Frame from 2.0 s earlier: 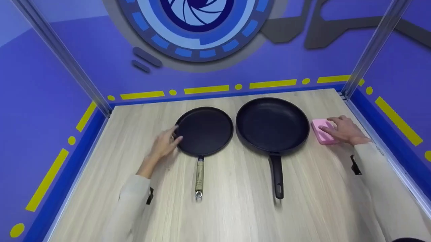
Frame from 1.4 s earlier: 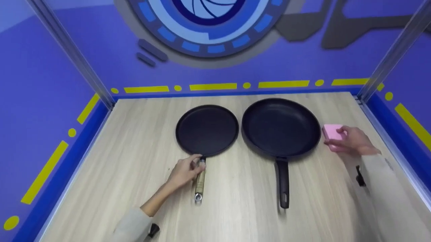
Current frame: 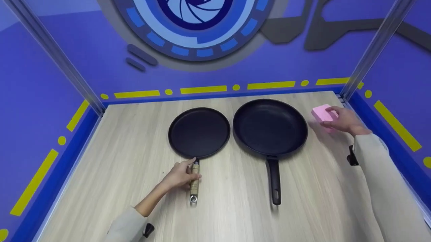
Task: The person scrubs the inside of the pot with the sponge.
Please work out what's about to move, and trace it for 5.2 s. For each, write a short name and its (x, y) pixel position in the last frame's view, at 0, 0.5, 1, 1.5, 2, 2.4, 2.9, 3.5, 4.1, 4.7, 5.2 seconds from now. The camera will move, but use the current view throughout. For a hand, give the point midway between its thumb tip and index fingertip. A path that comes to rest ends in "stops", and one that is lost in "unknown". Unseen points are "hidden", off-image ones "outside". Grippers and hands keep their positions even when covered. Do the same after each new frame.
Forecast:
pink sponge: (325, 116) (307, 105) (282, 103) (243, 112) (214, 133) (213, 136) (204, 143) (202, 145) (195, 145) (183, 139) (179, 128)
right hand: (325, 120) (309, 109) (283, 107) (246, 116) (220, 138) (218, 141) (209, 148) (210, 148) (201, 152) (188, 148) (185, 136)

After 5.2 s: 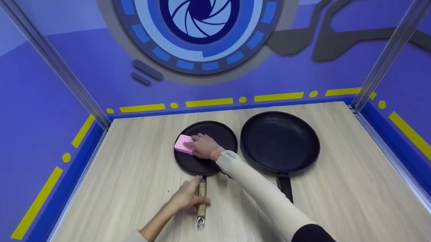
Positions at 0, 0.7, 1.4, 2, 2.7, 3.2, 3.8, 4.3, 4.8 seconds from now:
pink sponge: (185, 145) (198, 131) (218, 132) (219, 141) (213, 152) (196, 157) (191, 136) (189, 140) (189, 156)
right hand: (191, 151) (201, 138) (221, 140) (222, 150) (217, 161) (202, 165) (195, 144) (195, 148) (195, 165)

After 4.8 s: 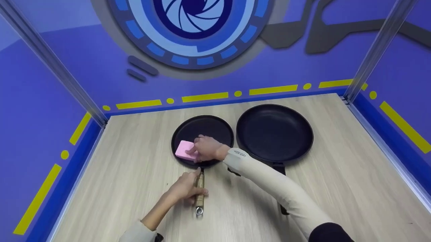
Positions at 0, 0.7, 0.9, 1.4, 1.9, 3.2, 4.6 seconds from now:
pink sponge: (187, 151) (198, 125) (196, 130) (194, 154) (201, 133) (202, 154) (209, 146)
right hand: (193, 159) (204, 134) (204, 138) (201, 161) (207, 141) (209, 160) (216, 154)

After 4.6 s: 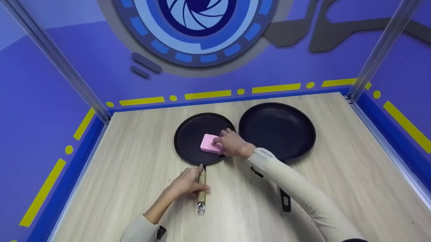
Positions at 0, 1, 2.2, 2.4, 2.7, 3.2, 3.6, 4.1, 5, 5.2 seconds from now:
pink sponge: (211, 144) (209, 147) (256, 113) (264, 127) (264, 127) (269, 117) (284, 113) (301, 120) (293, 152) (283, 152)
left hand: (208, 178) (208, 178) (253, 171) (264, 180) (279, 180) (290, 179) stops
right hand: (218, 152) (217, 151) (258, 120) (267, 129) (267, 131) (273, 124) (290, 118) (305, 128) (294, 153) (283, 153)

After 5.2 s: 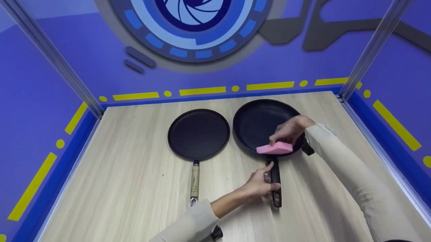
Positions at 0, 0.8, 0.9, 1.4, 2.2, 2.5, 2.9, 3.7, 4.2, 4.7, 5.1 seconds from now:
pink sponge: (275, 148) (251, 116) (254, 114) (271, 109) (258, 119) (249, 130) (251, 132) (262, 122) (250, 135) (271, 116) (266, 125)
right hand: (275, 149) (250, 116) (253, 113) (271, 109) (258, 124) (250, 135) (252, 136) (264, 126) (254, 143) (273, 124) (269, 132)

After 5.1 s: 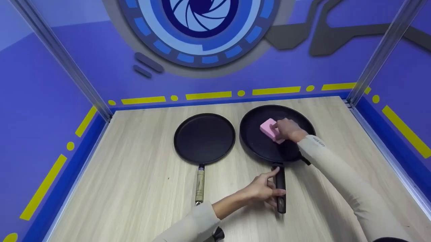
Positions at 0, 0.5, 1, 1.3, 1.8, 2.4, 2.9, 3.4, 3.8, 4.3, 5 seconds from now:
pink sponge: (271, 130) (262, 143) (287, 125) (287, 134) (263, 142) (278, 148) (288, 126) (279, 135) (268, 147) (287, 131) (263, 144)
right hand: (275, 137) (266, 149) (290, 133) (290, 139) (267, 149) (283, 152) (293, 132) (284, 143) (273, 151) (292, 135) (267, 151)

